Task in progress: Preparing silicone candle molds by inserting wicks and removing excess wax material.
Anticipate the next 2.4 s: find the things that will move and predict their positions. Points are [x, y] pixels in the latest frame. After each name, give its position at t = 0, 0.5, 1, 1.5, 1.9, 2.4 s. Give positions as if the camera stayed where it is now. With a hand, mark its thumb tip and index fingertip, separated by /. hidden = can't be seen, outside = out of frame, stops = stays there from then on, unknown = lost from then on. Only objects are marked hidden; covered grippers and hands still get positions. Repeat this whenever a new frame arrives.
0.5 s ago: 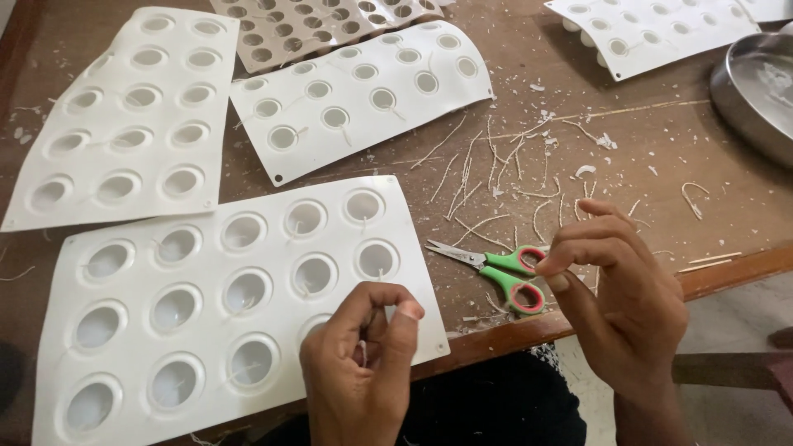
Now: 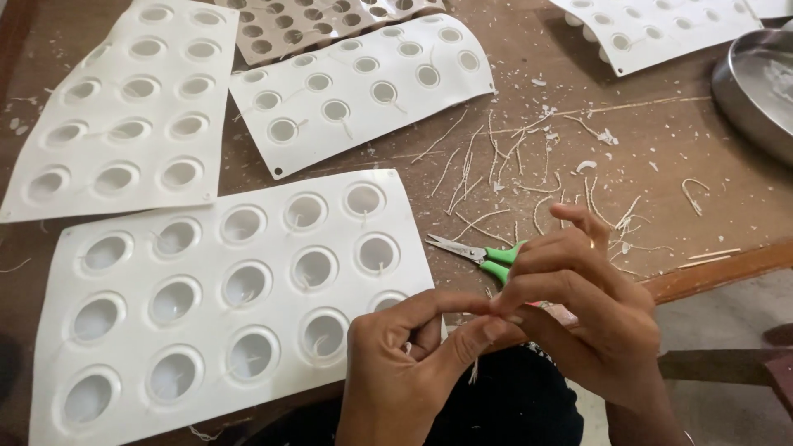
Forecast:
white wick string: [494, 316] [503, 308] [537, 291] [558, 274] [546, 272] [517, 261]
left hand: [498, 324]/[490, 303] [486, 321]/[481, 306] [493, 312]/[486, 311] [514, 299]/[503, 305] [512, 313]/[496, 303] [505, 298]/[489, 290]
right hand: [498, 316]/[509, 300] [517, 288]/[522, 285] [589, 249]/[587, 249] [604, 226]/[600, 234] [596, 218]/[597, 225] [558, 200]/[560, 190]

